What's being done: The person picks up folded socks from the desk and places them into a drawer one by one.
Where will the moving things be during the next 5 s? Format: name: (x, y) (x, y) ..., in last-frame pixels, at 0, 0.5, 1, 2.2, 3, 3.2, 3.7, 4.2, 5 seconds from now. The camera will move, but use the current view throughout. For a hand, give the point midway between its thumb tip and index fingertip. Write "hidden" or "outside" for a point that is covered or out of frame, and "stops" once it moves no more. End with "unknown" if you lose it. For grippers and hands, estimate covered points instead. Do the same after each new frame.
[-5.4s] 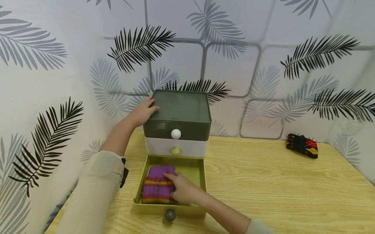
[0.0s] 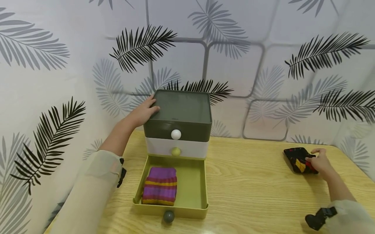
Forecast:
black argyle folded socks: (301, 161) hidden hidden (253, 161) (223, 170) (213, 173) (193, 180) (185, 185) (183, 187)

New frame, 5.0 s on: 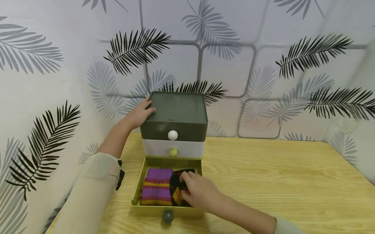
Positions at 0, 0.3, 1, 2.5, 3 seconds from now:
light green drawer with dark knob: (171, 188) (171, 188) (170, 186) (173, 164) (173, 161)
right hand: (182, 185) (169, 215) (165, 209) (169, 165) (170, 163)

